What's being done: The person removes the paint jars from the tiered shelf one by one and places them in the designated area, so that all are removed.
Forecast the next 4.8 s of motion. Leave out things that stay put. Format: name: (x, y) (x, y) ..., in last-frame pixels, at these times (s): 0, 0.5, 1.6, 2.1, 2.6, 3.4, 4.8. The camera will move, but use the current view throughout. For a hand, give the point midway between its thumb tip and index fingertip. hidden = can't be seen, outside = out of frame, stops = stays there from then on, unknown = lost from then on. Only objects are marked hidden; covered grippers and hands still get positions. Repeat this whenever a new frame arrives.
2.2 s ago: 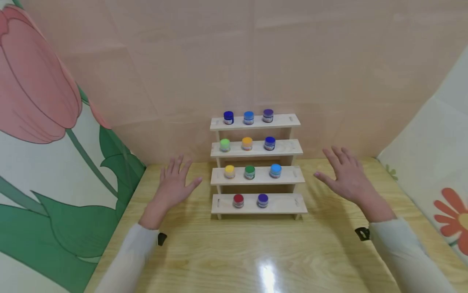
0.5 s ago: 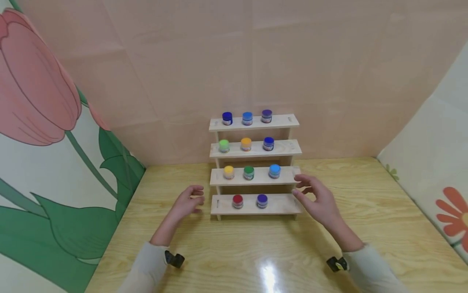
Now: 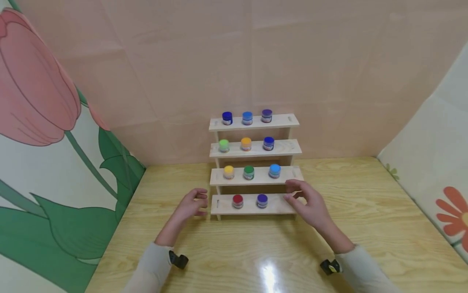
purple-lidded paint jar: (262, 201) (262, 201) (262, 201) (262, 201) (263, 200) (267, 198) (304, 190)
left hand: (215, 196) (219, 199) (222, 201) stops
right hand: (295, 190) (288, 192) (276, 198) (272, 199) (271, 200) (275, 200) (312, 189)

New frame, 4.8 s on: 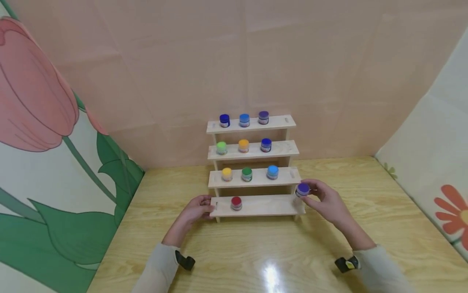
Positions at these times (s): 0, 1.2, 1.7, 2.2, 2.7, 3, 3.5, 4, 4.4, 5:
purple-lidded paint jar: (302, 190) (317, 174) (316, 176) stops
right hand: (310, 190) (326, 172) (324, 175) (324, 176) (326, 174) (331, 169) (322, 174) (304, 184) (288, 190) (267, 196)

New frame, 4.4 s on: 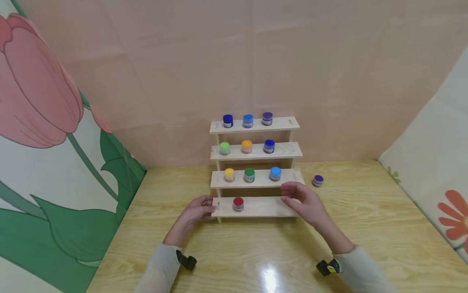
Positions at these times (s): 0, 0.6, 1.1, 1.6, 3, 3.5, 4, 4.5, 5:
red-lidded paint jar: (238, 204) (238, 204) (238, 204) (238, 204) (240, 203) (251, 201) (267, 199) (286, 195) (303, 192)
right hand: (291, 192) (270, 197) (260, 200) (252, 201) (246, 204) (258, 201) (274, 200) (293, 195) (311, 191)

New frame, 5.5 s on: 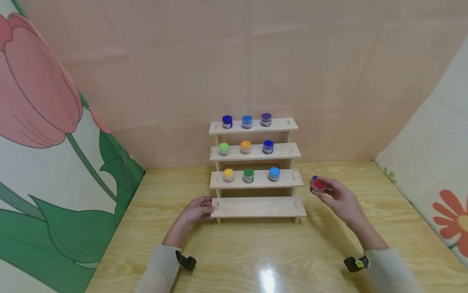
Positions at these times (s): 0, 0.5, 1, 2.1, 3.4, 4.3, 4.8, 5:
red-lidded paint jar: (318, 186) (328, 182) (332, 179) (330, 180) stops
right hand: (325, 186) (337, 181) (341, 177) (339, 178) (337, 163) (315, 163) (304, 165) (299, 166)

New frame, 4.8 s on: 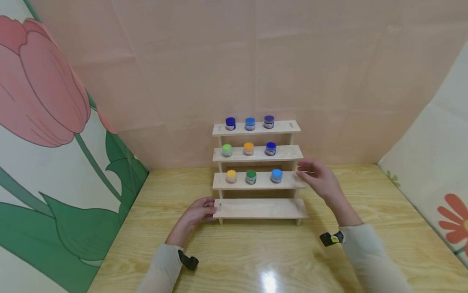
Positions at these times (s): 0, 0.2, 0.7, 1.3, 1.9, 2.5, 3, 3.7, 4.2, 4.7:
light blue paint jar: (276, 176) (276, 176) (276, 176) (276, 176) (276, 176) (279, 175) (283, 176) (300, 174) (319, 174) (334, 174)
right hand: (306, 167) (301, 168) (293, 170) (287, 172) (284, 174) (286, 173) (291, 174) (308, 173) (328, 172) (343, 172)

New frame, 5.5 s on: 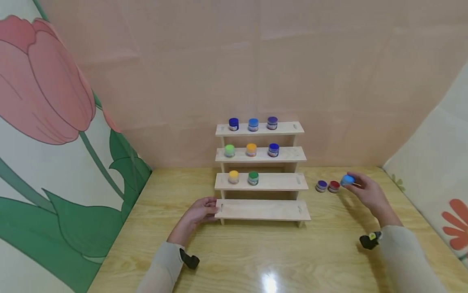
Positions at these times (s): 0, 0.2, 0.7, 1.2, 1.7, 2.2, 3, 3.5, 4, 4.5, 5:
right hand: (355, 178) (356, 180) (355, 182) (354, 182) (361, 173) (345, 170) (314, 171) (298, 171) (285, 173) (274, 173) (266, 175)

